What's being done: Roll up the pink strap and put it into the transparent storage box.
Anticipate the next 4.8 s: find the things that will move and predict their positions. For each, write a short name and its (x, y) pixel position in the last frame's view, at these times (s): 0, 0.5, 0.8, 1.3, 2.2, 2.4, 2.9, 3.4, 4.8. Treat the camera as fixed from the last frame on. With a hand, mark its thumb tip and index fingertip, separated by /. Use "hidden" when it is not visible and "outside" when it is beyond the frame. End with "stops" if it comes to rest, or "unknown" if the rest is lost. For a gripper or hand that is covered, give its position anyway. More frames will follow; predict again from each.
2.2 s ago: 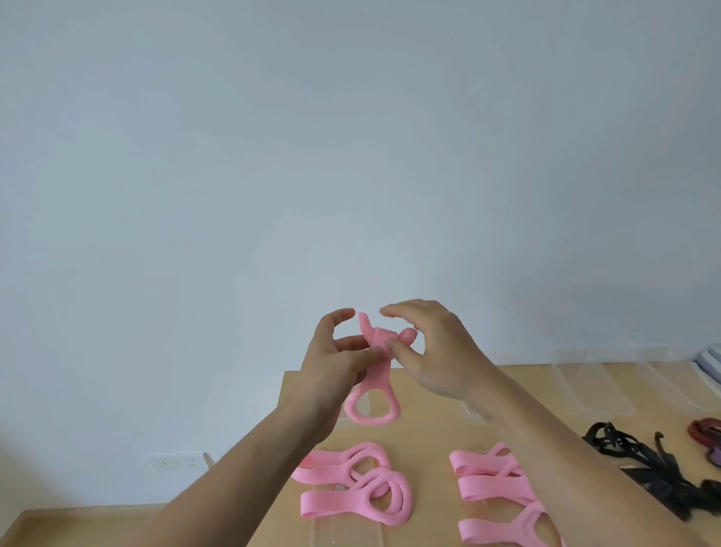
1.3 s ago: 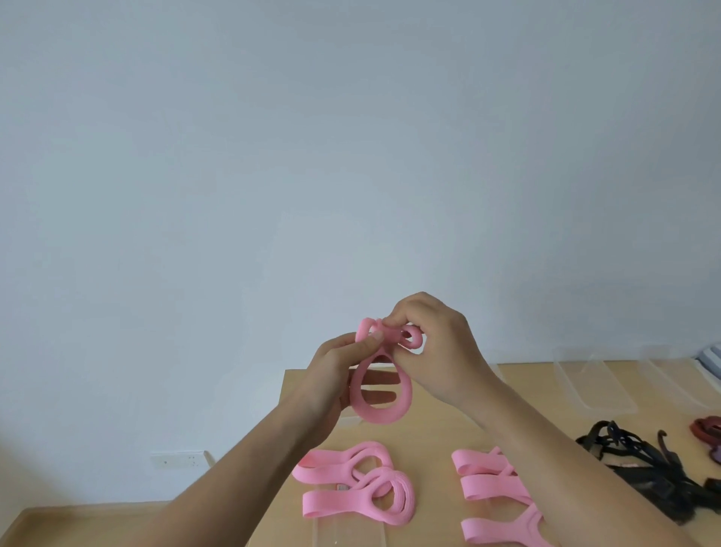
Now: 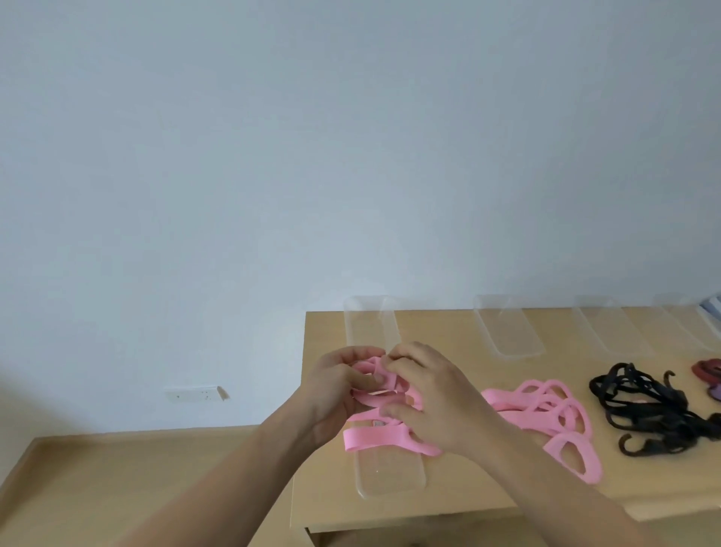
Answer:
pink strap with loop handles: (379, 377) (373, 330) (364, 317) (367, 313) (378, 329) stops
pink strap with loop handles: (389, 436) (389, 436) (389, 436) (389, 436) (411, 398) (412, 370) (457, 315) (474, 308) (475, 331)
left hand: (378, 391)/(384, 364) (350, 339)/(343, 333) (346, 336)/(345, 333) (347, 341)/(341, 335) (398, 411)/(399, 410) (410, 370)/(414, 373) (471, 278)/(472, 279) (468, 264)/(480, 255) (458, 292)/(452, 268)
right hand: (381, 406)/(379, 370) (379, 349)/(381, 333) (368, 321)/(368, 316) (374, 334)/(373, 315) (445, 386)/(443, 381) (461, 333)/(455, 332) (479, 267)/(476, 260) (485, 259)/(479, 243) (472, 276)/(474, 283)

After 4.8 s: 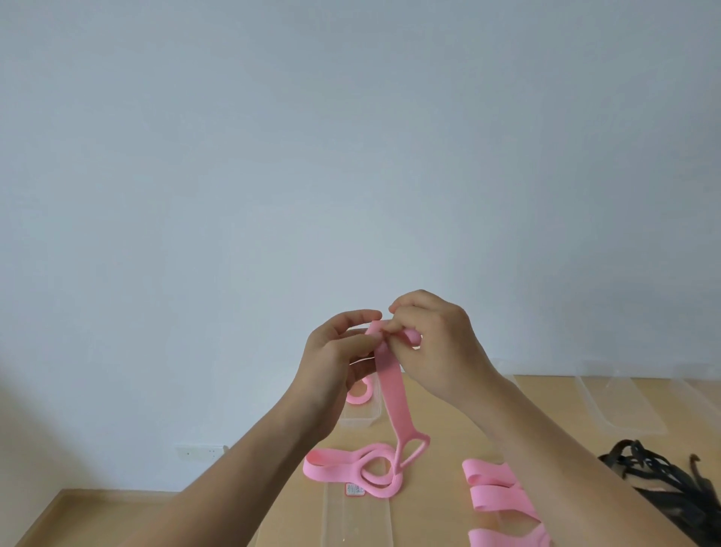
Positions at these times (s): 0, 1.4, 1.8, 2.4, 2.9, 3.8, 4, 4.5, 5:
pink strap with loop handles: (391, 381) (380, 382) (373, 382) (377, 369) (381, 374) (375, 369) (374, 376) stops
left hand: (376, 345)/(380, 326) (383, 347)/(369, 319) (387, 354)/(367, 313) (379, 341)/(384, 345) (376, 328)/(393, 346) (375, 361)/(367, 334) (377, 357)/(372, 339) (377, 362)/(358, 334) (369, 375)/(356, 340)
right hand: (391, 332)/(390, 337) (387, 349)/(383, 343) (387, 344)/(386, 348) (391, 341)/(385, 338) (394, 346)/(388, 339) (395, 346)/(384, 335) (393, 345)/(384, 333) (384, 350)/(377, 347) (375, 358)/(369, 357)

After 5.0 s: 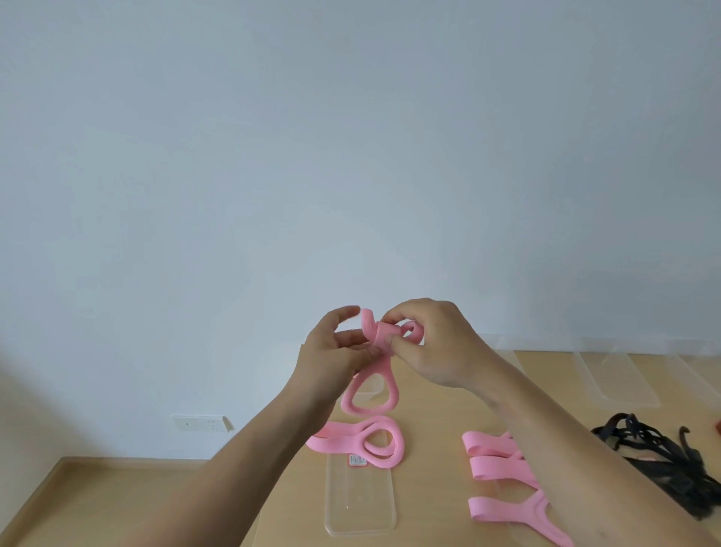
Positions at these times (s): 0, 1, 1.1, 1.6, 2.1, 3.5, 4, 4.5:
pink strap with loop handles: (380, 354) (318, 375) (314, 379) (338, 376) (349, 365) (370, 383) stops
pink strap with loop handles: (356, 440) (356, 440) (356, 440) (356, 440) (356, 440) (350, 398) (382, 375) (397, 364)
left hand: (380, 352)/(364, 316) (324, 361)/(347, 362) (320, 366)/(343, 364) (333, 352)/(344, 364) (334, 375)/(330, 371) (357, 376)/(354, 378) (392, 335)/(404, 330) (400, 307)/(408, 310)
right hand: (385, 334)/(380, 333) (314, 397)/(322, 377) (306, 422)/(312, 379) (346, 391)/(340, 367) (360, 373)/(357, 364) (397, 354)/(389, 356) (410, 323)/(403, 319) (420, 307)/(415, 292)

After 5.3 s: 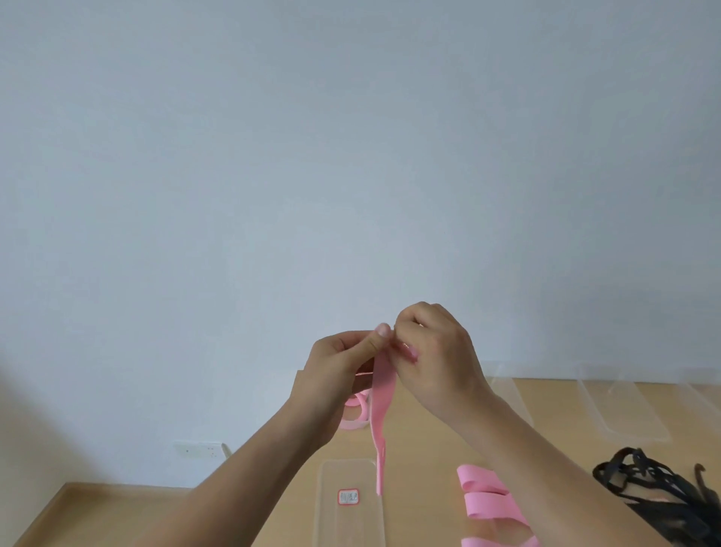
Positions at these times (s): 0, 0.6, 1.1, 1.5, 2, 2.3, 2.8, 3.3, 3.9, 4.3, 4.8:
pink strap with loop handles: (383, 392) (378, 394) (374, 380) (374, 413) (374, 393) (371, 407) (380, 402) (380, 395) (375, 400) (376, 397) (361, 401)
left hand: (389, 324)/(397, 353) (377, 357)/(383, 338) (376, 349)/(368, 331) (380, 360)/(367, 335) (375, 365)/(369, 336) (379, 367)/(384, 387) (385, 354)/(402, 373) (379, 378)/(391, 364) (373, 383)/(378, 361) (375, 392)/(373, 358) (362, 402)/(363, 376)
right hand: (396, 338)/(402, 349) (390, 338)/(382, 323) (388, 344)/(381, 341) (387, 367)/(380, 363) (394, 367)/(389, 367) (391, 359)/(396, 355) (402, 366)/(400, 368) (398, 360)/(388, 341) (384, 366)/(384, 360) (382, 382)/(376, 378) (378, 386)/(365, 382)

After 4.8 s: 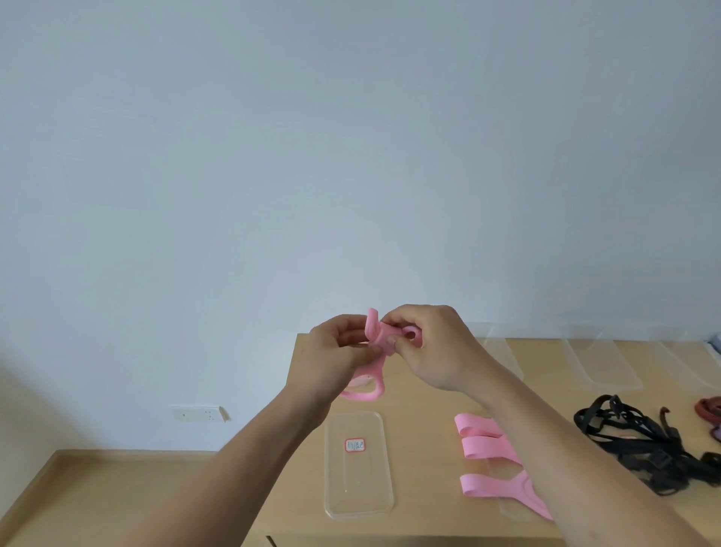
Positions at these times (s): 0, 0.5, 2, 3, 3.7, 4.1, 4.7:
pink strap with loop handles: (379, 352) (350, 343) (353, 357) (348, 364) (357, 363) stops
pink strap with loop handles: (509, 488) (509, 488) (509, 488) (509, 488) (509, 488) (526, 487) (522, 432)
left hand: (382, 351)/(379, 329) (347, 333)/(355, 340) (344, 339)/(338, 337) (327, 368)/(324, 360) (428, 450)/(429, 428) (516, 489)/(505, 478) (527, 419)/(511, 399)
right hand: (394, 338)/(382, 334) (361, 330)/(356, 316) (351, 360)/(358, 346) (352, 369)/(341, 360) (493, 474)/(498, 455) (562, 490)/(563, 485) (559, 379)/(554, 373)

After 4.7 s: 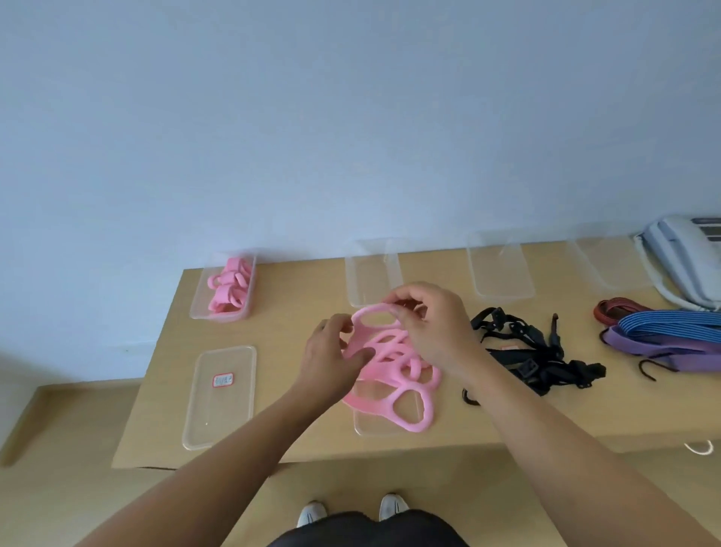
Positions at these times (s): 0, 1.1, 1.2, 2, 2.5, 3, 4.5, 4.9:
pink strap with loop handles: (358, 363) (267, 283) (268, 282) (292, 292) (296, 309) (296, 283) (283, 306) (285, 319)
left hand: (369, 349)/(358, 329) (309, 234)/(329, 228) (308, 237)/(326, 227) (325, 249)/(343, 241) (331, 263)/(340, 254) (333, 253)/(326, 239) (331, 267)/(341, 284) (323, 261)/(335, 260)
right hand: (393, 308)/(384, 303) (335, 229)/(326, 213) (336, 231)/(325, 205) (348, 251)/(345, 255) (346, 251)/(336, 254) (346, 251)/(343, 250) (345, 261)/(344, 265) (354, 268)/(339, 265)

